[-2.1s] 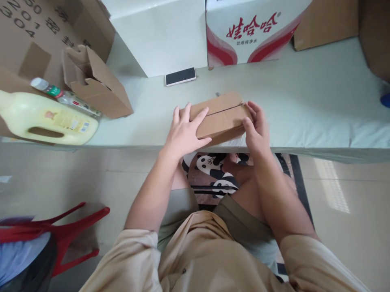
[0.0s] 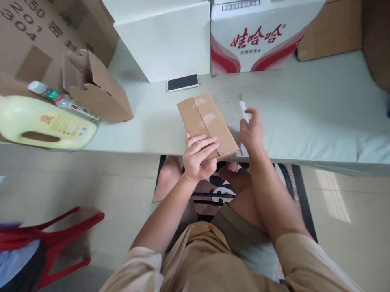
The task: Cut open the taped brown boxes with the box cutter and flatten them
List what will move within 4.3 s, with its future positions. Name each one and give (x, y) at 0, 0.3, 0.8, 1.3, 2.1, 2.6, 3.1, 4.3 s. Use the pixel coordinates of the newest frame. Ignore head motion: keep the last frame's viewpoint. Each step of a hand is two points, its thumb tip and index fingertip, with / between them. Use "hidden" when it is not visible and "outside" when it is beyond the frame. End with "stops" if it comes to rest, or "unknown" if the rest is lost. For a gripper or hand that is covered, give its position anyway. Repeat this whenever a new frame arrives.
small brown taped cardboard box: (207, 126) (225, 126) (234, 123) (233, 122) (240, 127) (241, 125) (226, 120) (206, 117)
white box cutter: (244, 112) (287, 94) (250, 120) (246, 122) (270, 152) (289, 163) hidden (245, 115)
left hand: (215, 159)/(220, 146) (234, 161)/(238, 150) (251, 166)/(254, 157) (251, 162)/(245, 152) (252, 164)/(242, 153) (251, 162)/(241, 151) (228, 153)/(218, 144) (190, 148)/(183, 140)
right hand: (241, 120)/(241, 114) (261, 123)/(278, 102) (247, 122)/(240, 119) (243, 127)/(238, 122) (268, 154)/(253, 152) (295, 171)/(271, 169) unknown

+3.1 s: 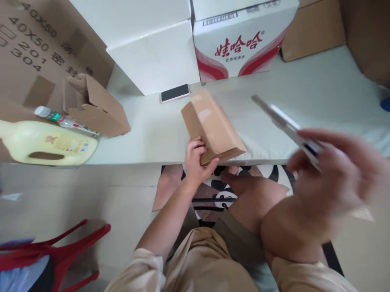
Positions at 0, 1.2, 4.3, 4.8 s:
small brown taped cardboard box: (211, 127) (196, 126) (198, 138) (205, 141)
left hand: (217, 160)/(207, 151) (183, 156)/(177, 149) (168, 161)/(167, 153) (154, 161)/(157, 154)

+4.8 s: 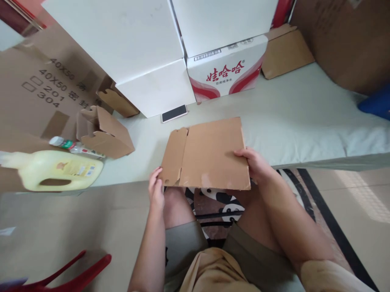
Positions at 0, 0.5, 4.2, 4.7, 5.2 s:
small brown taped cardboard box: (206, 154) (350, 86) hidden hidden hidden
left hand: (160, 177)/(162, 170) (164, 176)/(169, 175) unknown
right hand: (233, 152)/(231, 152) (308, 141)/(325, 143) (250, 246)/(236, 249) unknown

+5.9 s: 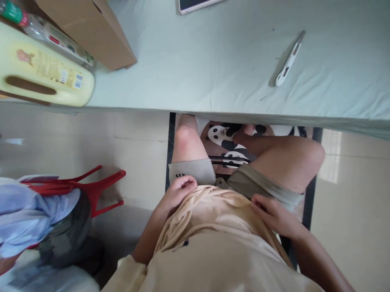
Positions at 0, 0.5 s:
left hand: (199, 184)/(194, 189) (223, 132)/(216, 136)
right hand: (247, 205)/(256, 215) (273, 177)/(275, 175)

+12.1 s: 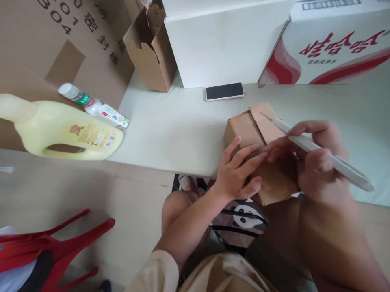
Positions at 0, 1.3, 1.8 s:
white box cutter: (317, 151) hidden (360, 234)

